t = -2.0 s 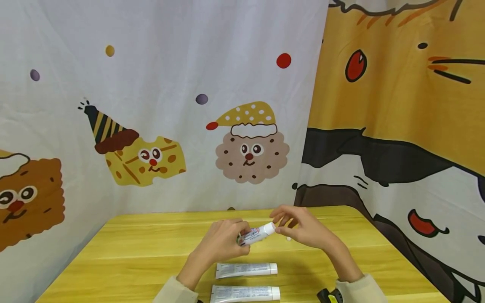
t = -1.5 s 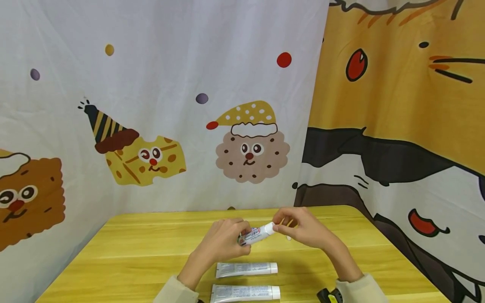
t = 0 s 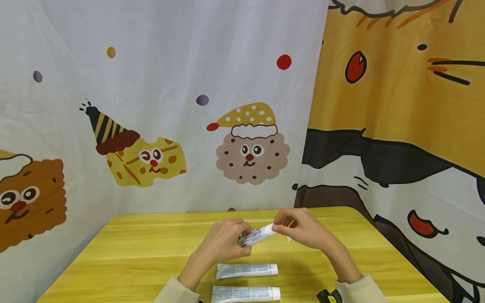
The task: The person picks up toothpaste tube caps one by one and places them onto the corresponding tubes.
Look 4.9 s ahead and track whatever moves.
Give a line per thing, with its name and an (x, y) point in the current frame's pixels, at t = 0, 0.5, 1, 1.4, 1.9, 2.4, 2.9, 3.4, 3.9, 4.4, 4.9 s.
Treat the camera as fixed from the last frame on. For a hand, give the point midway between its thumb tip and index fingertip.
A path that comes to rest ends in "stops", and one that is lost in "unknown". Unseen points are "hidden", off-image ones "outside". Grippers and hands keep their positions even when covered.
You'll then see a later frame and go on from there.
wide white toothpaste cap: (271, 230) (271, 229) (271, 229) (271, 229) (271, 229) (272, 229) (271, 228) (271, 228) (273, 228) (272, 229) (270, 242)

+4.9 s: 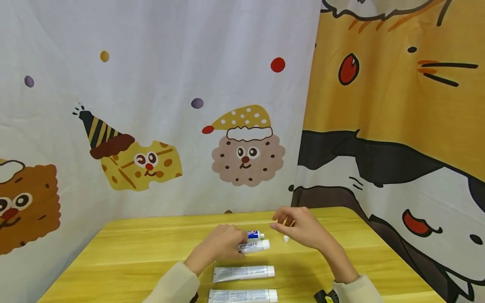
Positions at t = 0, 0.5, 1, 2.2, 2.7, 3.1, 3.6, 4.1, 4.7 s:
blue toothpaste tube: (249, 235) (249, 235) (249, 235) (245, 236) (245, 236) (247, 232) (250, 225) (249, 227) (247, 231)
small white toothpaste cap: (286, 239) (286, 239) (286, 239) hidden hidden hidden (278, 220) (277, 223) (273, 223)
left hand: (241, 253) (242, 258) (245, 259) (245, 240) (243, 242) (245, 235) (250, 228) (249, 230) (248, 237)
right hand: (273, 226) (275, 226) (275, 227) (282, 241) (284, 240) (280, 237) (278, 223) (277, 224) (275, 225)

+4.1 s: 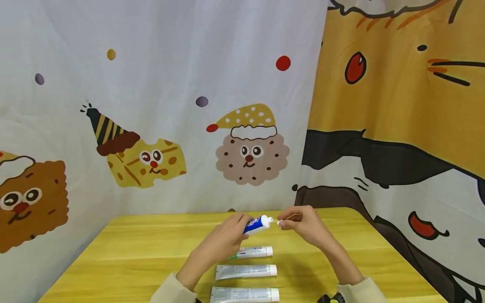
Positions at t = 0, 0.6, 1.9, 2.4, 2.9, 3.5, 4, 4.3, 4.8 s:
left hand: (252, 229) (251, 236) (251, 237) stops

